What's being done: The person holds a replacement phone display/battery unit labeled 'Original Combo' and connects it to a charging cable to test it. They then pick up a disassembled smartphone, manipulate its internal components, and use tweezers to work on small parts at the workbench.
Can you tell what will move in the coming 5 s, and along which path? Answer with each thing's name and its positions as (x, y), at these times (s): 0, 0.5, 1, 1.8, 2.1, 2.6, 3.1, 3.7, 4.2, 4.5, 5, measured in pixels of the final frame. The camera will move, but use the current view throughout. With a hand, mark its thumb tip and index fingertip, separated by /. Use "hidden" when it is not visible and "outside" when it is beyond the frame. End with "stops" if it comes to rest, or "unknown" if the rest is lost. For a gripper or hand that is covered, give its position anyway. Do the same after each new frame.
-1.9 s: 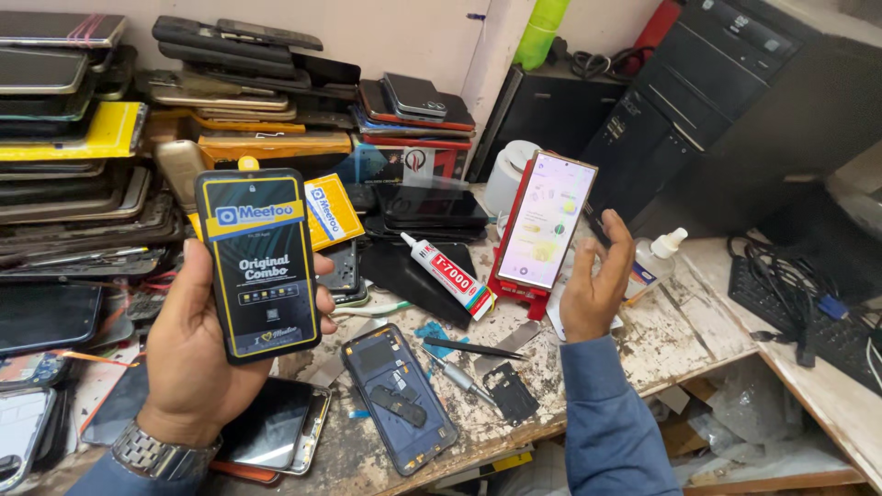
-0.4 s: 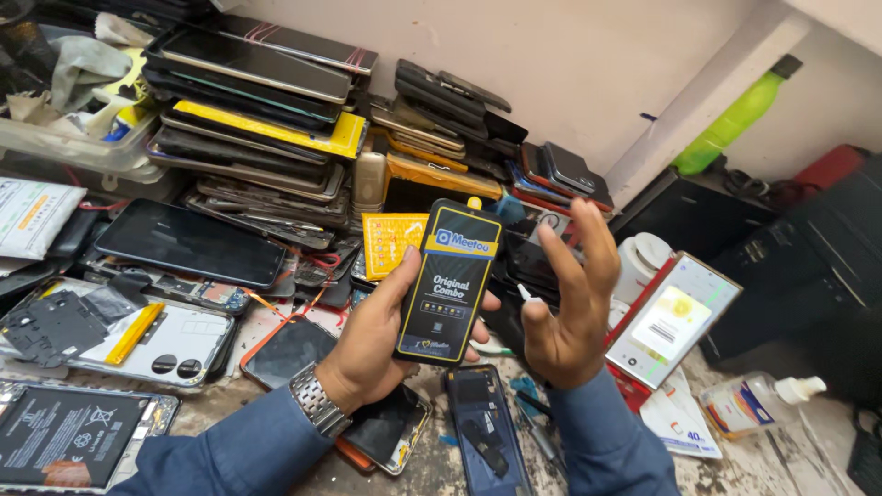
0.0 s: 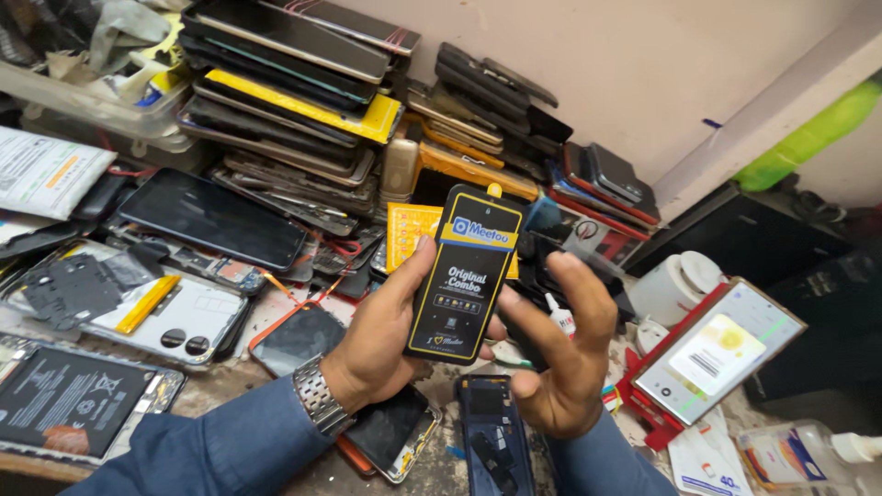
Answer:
right hand: (514, 377)/(513, 297) (429, 410)/(437, 323) (472, 381)/(492, 301) (444, 397)/(454, 310) (454, 400)/(462, 317) (460, 383)/(469, 309) (472, 409)/(471, 332) (444, 390)/(462, 293) (467, 381)/(480, 322) (480, 402)/(486, 328) (436, 414)/(442, 322)

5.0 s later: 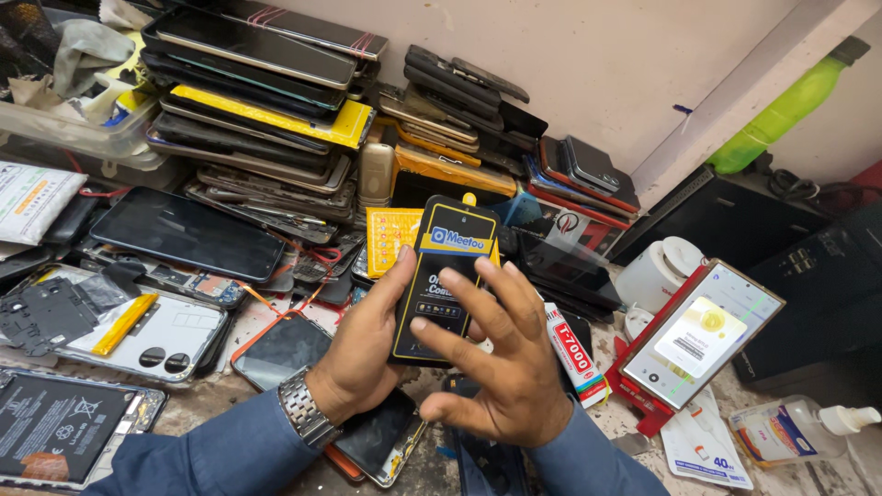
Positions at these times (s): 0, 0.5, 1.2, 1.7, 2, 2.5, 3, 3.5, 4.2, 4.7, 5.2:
phone with Meetoo 'Original Combo' screen film: (444, 282) (442, 283) (443, 282) (441, 276) (441, 275) (445, 284) (448, 291) (451, 305) (450, 292) (450, 289) (445, 282)
left hand: (402, 251)/(468, 263) (397, 254)/(469, 271) (396, 252)/(471, 265) (391, 245)/(472, 254) (392, 244)/(472, 253) (401, 251)/(475, 261) (406, 255)/(478, 278) (418, 270)/(482, 294) (408, 257)/(480, 273) (412, 260)/(476, 272) (399, 247)/(474, 267)
right hand: (418, 417)/(420, 324) (484, 350)/(489, 294) (489, 373)/(472, 320) (448, 351)/(503, 262) (451, 348)/(506, 259) (473, 339)/(511, 260) (483, 362)/(484, 294) (485, 330)/(509, 250) (502, 418)/(476, 335) (431, 448)/(425, 356) (461, 441)/(460, 354)

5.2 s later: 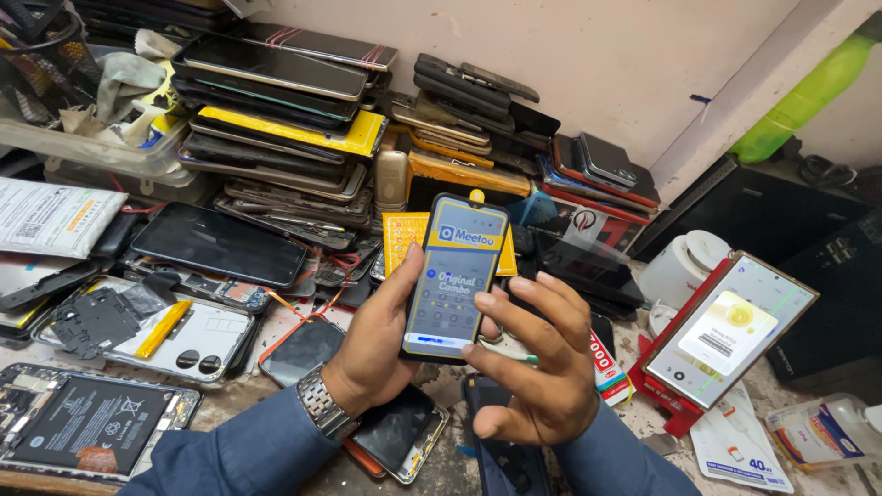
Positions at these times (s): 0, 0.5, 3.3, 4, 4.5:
phone with Meetoo 'Original Combo' screen film: (456, 280) (440, 265) outside outside outside
left hand: (410, 247)/(485, 264) (389, 240)/(460, 236) outside outside outside
right hand: (472, 434)/(471, 349) (445, 432)/(442, 350) (272, 234)/(262, 210) outside outside

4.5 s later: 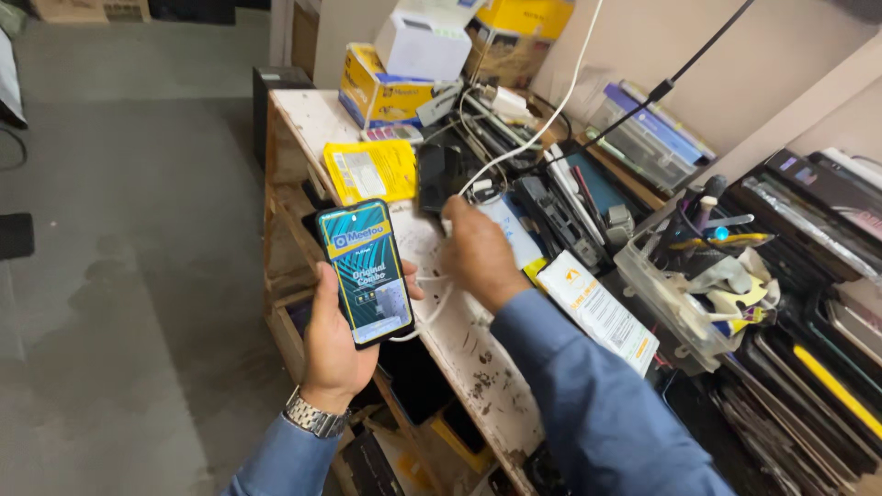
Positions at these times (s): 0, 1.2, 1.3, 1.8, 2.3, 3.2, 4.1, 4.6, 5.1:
phone with Meetoo 'Original Combo' screen film: (365, 273) (372, 337) (376, 342) (418, 317) (528, 342) (623, 370) (644, 384) (658, 393) (671, 397)
white charging cable: (478, 176) (491, 186) (496, 180) (505, 220) (660, 273) (751, 317) (738, 303) (744, 307) (751, 297)
left hand: (317, 266)/(387, 250) (321, 336)/(393, 309) (323, 338)/(398, 310) (353, 308)/(434, 277) (463, 321)/(542, 296) (551, 341)/(645, 320) (566, 365)/(659, 321) (581, 375)/(677, 332) (593, 383)/(689, 336)
right hand: (448, 238)/(448, 219) (451, 222)/(463, 225) (454, 223)/(464, 226) (572, 280)/(577, 279) outside outside outside outside outside

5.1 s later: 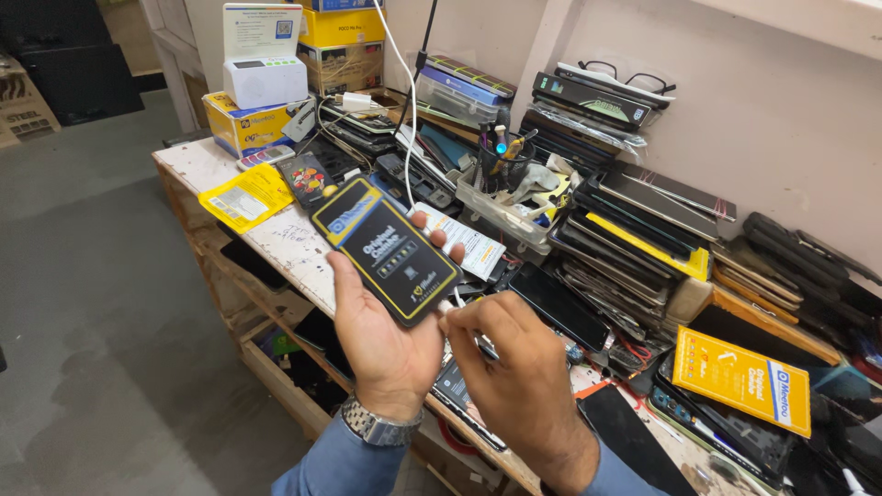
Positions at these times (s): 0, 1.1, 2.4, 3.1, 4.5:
phone with Meetoo 'Original Combo' screen film: (386, 251) (398, 244) (425, 248) (458, 257) (466, 258)
white charging cable: (408, 172) (414, 162) (433, 159) (437, 149) (437, 148)
left hand: (323, 255)/(386, 210) (437, 277)/(386, 208) (468, 276)/(424, 214) (498, 299)/(463, 232) (476, 276)/(469, 240)
right hand: (450, 326)/(459, 317) (463, 335)/(474, 323) (482, 332)/(495, 326) (502, 330)/(498, 333) (514, 329)/(536, 331)

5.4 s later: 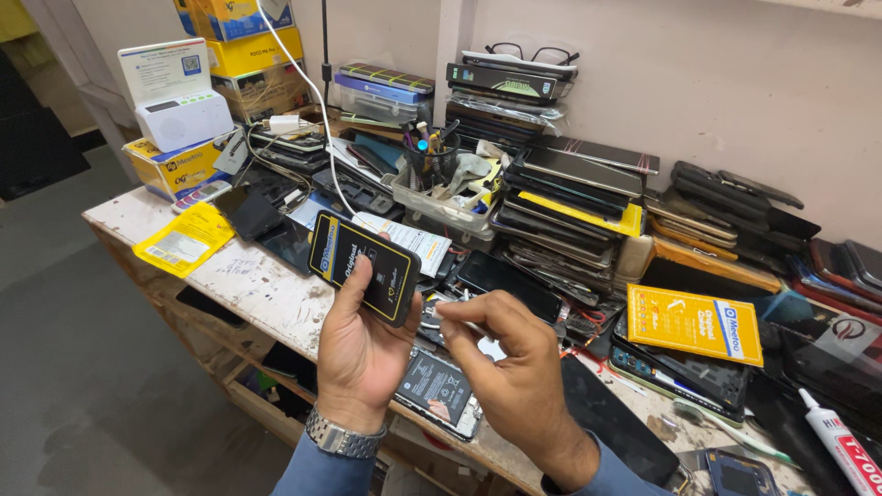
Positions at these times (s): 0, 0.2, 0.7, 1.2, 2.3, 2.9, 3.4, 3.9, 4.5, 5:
phone with Meetoo 'Original Combo' screen film: (362, 267) (365, 268) (368, 269) (371, 268) (555, 253) (580, 251) (574, 248) (572, 248) stops
white charging cable: (332, 165) (333, 165) (329, 166) (339, 168) (350, 200) (386, 210) (385, 209) (373, 202) stops
left hand: (356, 264)/(374, 251) (361, 264)/(368, 246) (370, 268)/(363, 238) (386, 276)/(360, 239) (569, 276)/(568, 232) (589, 270)/(592, 234) (583, 266)/(584, 230) stops
right hand: (444, 331)/(443, 312) (444, 335)/(447, 316) (443, 336)/(444, 319) (456, 338)/(456, 324) (690, 386)/(698, 369) (688, 395)/(694, 383) (676, 415)/(681, 406) (668, 417)/(669, 403) (666, 408)/(677, 402) (664, 411)/(674, 406)

